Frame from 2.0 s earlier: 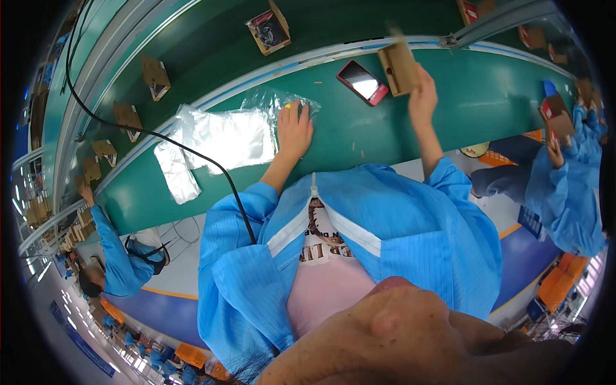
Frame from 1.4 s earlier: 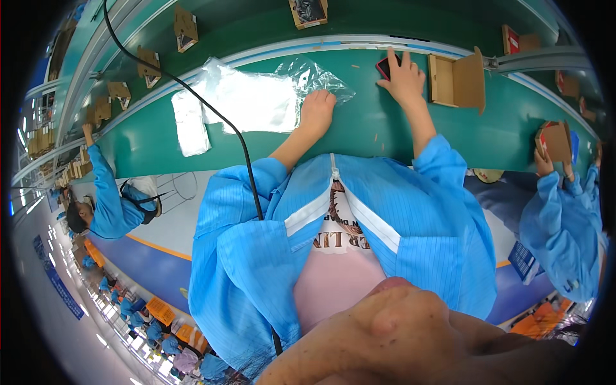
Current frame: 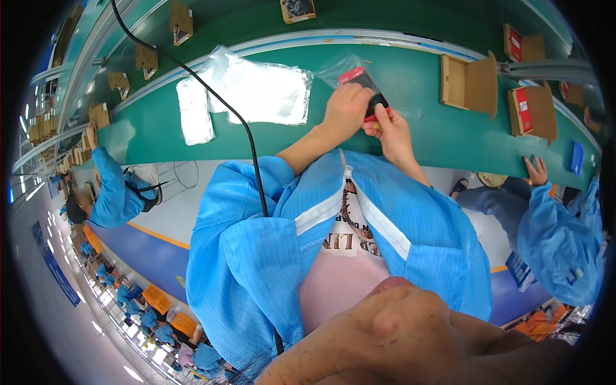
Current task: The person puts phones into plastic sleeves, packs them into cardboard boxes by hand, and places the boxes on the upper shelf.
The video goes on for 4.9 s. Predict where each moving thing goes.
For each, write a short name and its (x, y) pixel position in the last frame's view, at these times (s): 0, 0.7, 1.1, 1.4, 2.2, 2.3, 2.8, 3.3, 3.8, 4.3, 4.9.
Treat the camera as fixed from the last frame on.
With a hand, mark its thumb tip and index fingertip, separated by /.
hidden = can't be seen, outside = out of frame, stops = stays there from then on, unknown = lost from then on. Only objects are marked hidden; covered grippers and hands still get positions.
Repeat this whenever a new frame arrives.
red phone: (366, 92) (357, 90) (370, 100) (369, 102) (367, 77) (365, 77) (358, 1) outside stops
brown cardboard box: (469, 84) (469, 84) (469, 84) (469, 84) (384, 75) (379, 74) (370, 3) outside stops
clear plastic sleeve: (346, 77) (353, 92) (366, 98) (365, 101) (367, 78) (364, 78) (358, 2) outside stops
red phone: (514, 43) (514, 43) (514, 43) (514, 43) (514, 43) (514, 43) (514, 43) (482, 28) (447, 47) (402, 76) (402, 76)
brown cardboard box: (522, 44) (522, 44) (522, 44) (522, 44) (522, 44) (522, 44) (522, 44) (491, 28) (405, 61) (452, 72) (452, 72)
clear plastic sleeve: hidden hidden hidden hidden hidden hidden hidden hidden hidden (279, 94) (296, 91)
left hand: (367, 101)/(370, 94) (354, 85)/(361, 95) (369, 92)/(377, 103) (369, 94)/(376, 99) (366, 78)/(361, 54) (362, 84)/(372, 66) (351, 76)/(346, 57) (355, 83)/(351, 63) (350, 80)/(345, 61) (328, 103)/(317, 83) (309, 97)/(305, 94)
right hand: (380, 105)/(372, 111) (368, 117)/(357, 110) (379, 118)/(378, 113) (394, 116)/(399, 116) (390, 91)/(391, 86) (388, 91)/(389, 86) (386, 17)/(396, 12) (490, 43)/(495, 51) (425, 94)/(416, 76) (458, 113)/(460, 117) (361, 90)/(364, 94)

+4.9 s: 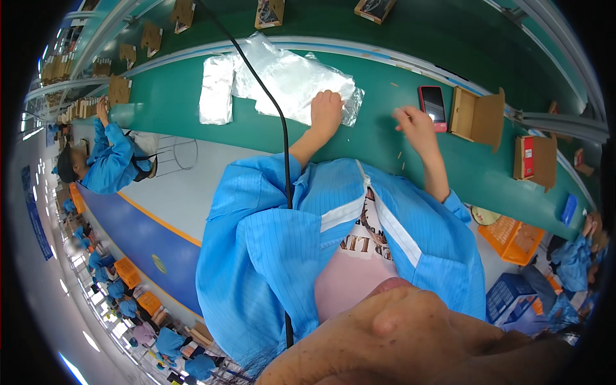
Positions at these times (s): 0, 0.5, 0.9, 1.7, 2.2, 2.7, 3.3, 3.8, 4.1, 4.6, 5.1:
red phone: (432, 108) (432, 108) (432, 108) (431, 117) (388, 134) (399, 117) (405, 107) (412, 104) (413, 99) (462, 91) (429, 96)
brown cardboard box: (476, 117) (476, 117) (476, 117) (476, 117) (476, 117) (476, 117) (476, 117) (476, 117) (476, 117) (468, 112) (446, 100)
clear plastic sleeve: (332, 94) (334, 86) (360, 89) (373, 92) (370, 90) (400, 98) (410, 95) (413, 101) (416, 102) (462, 88) (430, 96)
left hand: (343, 104)/(340, 99) (349, 98)/(348, 97) (361, 87)/(360, 86) (376, 118)/(375, 114) (370, 103)/(370, 104) (385, 98)/(390, 94) (402, 132)/(409, 127) (399, 92)/(400, 100) (398, 92)/(401, 95) (441, 87)/(451, 79) (417, 96)/(412, 87)
right hand: (397, 111)/(398, 116) (354, 92)/(352, 102) (373, 107)/(387, 97) (447, 132)/(440, 134) (397, 154)/(404, 151) (398, 133)/(397, 139) (408, 123)/(402, 128) (420, 117)/(422, 104) (425, 142)/(418, 140) (473, 131)/(470, 136) (444, 123)/(444, 121)

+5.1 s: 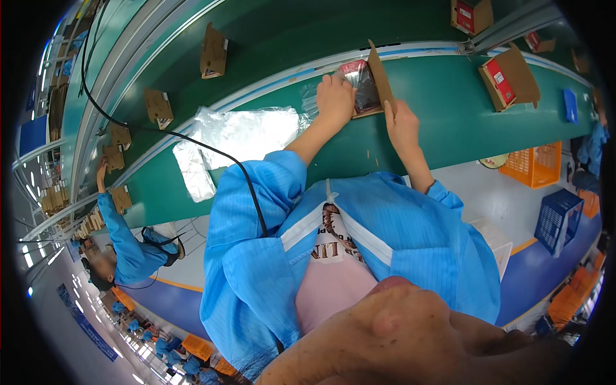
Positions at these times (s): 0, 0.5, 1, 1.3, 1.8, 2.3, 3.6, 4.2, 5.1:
red phone: (361, 87) (362, 89) (337, 19) stops
brown cardboard box: (372, 85) (372, 81) (342, 16) stops
clear plastic sleeve: (361, 87) (362, 89) (337, 19) stops
red phone: (465, 16) (465, 16) (465, 16) (465, 16) (465, 16) (497, 14) (414, 97) (345, 142) (341, 132)
brown cardboard box: (472, 15) (472, 15) (472, 15) (472, 15) (472, 15) (442, 22) (449, 88) stops
clear plastic sleeve: (308, 99) (308, 99) (322, 105) (326, 100) (327, 99) (332, 98) (332, 105) (311, 107) (347, 121)
left hand: (355, 92)/(346, 85) (357, 95)/(355, 79) (317, 89)/(310, 84) (313, 83)/(307, 78) (340, 124)/(339, 121) (341, 127)/(340, 124) (338, 125)/(338, 119) (335, 116)/(334, 116) (365, 159)/(374, 150)
right hand: (389, 104)/(391, 100) (392, 98)/(396, 97) (335, 108)/(352, 84) (350, 114)/(367, 86) (423, 45)/(445, 44) (444, 35)/(447, 38) (389, 100)/(402, 80) (384, 130)/(382, 127) (366, 127)/(358, 127)

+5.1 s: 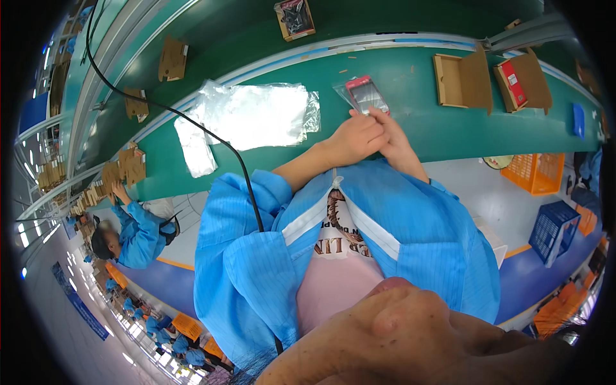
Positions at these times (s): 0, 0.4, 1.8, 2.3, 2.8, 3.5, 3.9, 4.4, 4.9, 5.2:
red phone: (367, 98) (359, 95) (360, 81) (334, 1) stops
brown cardboard box: (462, 80) (462, 80) (368, 79) outside stops
clear plastic sleeve: (361, 97) (357, 96) (360, 81) (334, 1) stops
left hand: (373, 142)/(383, 133) (353, 90)/(364, 95) (360, 90)/(349, 65) (277, 105)/(269, 92) (300, 104)/(279, 89) (301, 98)/(286, 83) (300, 100)/(285, 84) (298, 107)/(281, 89) (335, 115)/(328, 110) (327, 114)/(325, 109)
right hand: (375, 110)/(366, 109) (373, 129)/(367, 125) (377, 101)/(379, 96) (344, 75)/(350, 56) (322, 121)/(318, 100) (327, 105)/(324, 87) (291, 100)/(297, 99) (335, 72)/(341, 73) (445, 59)/(455, 58) (457, 18)/(476, 17)

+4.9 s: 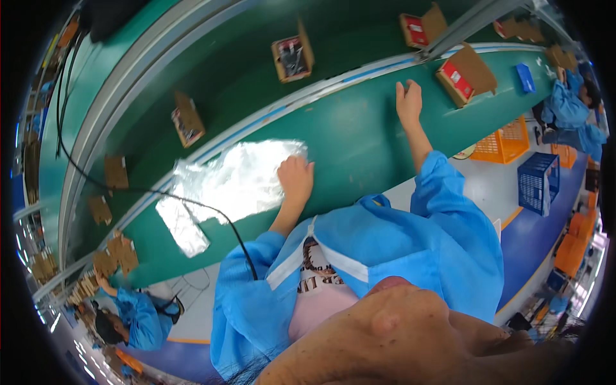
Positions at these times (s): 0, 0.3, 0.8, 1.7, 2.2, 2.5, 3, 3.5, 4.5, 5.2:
red phone: (415, 31) (423, 27) (386, 26) (367, 89) (356, 124) (358, 131) (323, 162) (337, 153) (377, 139) (383, 103)
brown cardboard box: (423, 27) (428, 27) (388, 25) (351, 128) (405, 100) (405, 100) (405, 100) (405, 100) (405, 100) (415, 101)
clear plastic sleeve: (281, 159) (288, 154) (291, 151) (292, 157) (295, 167) (297, 163) (289, 163) (329, 155) (386, 139) (385, 102)
left hand: (311, 166)/(304, 162) (304, 166)/(301, 163) (303, 168)/(300, 166) (302, 167)/(302, 161) (314, 165)/(312, 162) (315, 161)/(314, 159) (295, 157)/(298, 157) (350, 165)/(351, 157) (358, 133)/(368, 138) (376, 103)/(367, 102)
right hand: (398, 85)/(407, 81) (401, 40)/(418, 33) (373, 46)/(383, 40) (379, 134)/(365, 120) (375, 138)/(381, 124) (347, 126)/(343, 98) (340, 167)/(345, 158) (351, 160)/(349, 162) (381, 163)/(375, 158) (418, 112)/(422, 110)

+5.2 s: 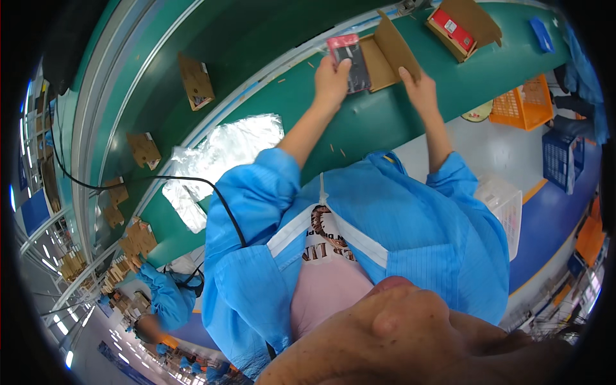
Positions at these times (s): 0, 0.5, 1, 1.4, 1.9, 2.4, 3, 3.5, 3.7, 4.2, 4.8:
red phone: (348, 64) (330, 76) (274, 19) stops
brown cardboard box: (387, 56) (339, 67) (278, 14) stops
clear plastic sleeve: (346, 63) (330, 76) (274, 19) stops
clear plastic sleeve: hidden hidden (264, 137) (261, 128) (272, 123) (271, 124) (267, 124) (265, 126) stops
brown cardboard box: hidden hidden hidden hidden hidden outside outside outside outside outside (525, 42)
red phone: hidden hidden hidden hidden hidden outside outside outside outside outside (511, 41)
left hand: (349, 64)/(340, 64) (335, 84)/(324, 64) (264, 139)/(248, 130) (284, 128)/(270, 124) (291, 120)/(291, 120) (285, 121)/(283, 118) (286, 124)/(284, 123) (293, 124)/(285, 126) (289, 133)/(286, 130) (295, 125)/(288, 129) (297, 122)/(293, 117)
right hand: (401, 69)/(408, 66) (357, 82)/(360, 87) (290, 103)/(293, 89) (285, 109)/(291, 106) (299, 111)/(301, 97) (301, 110)/(302, 111) (319, 108)/(315, 110) (494, 35)/(487, 36) outside/(491, 5) outside (522, 63)/(513, 58)

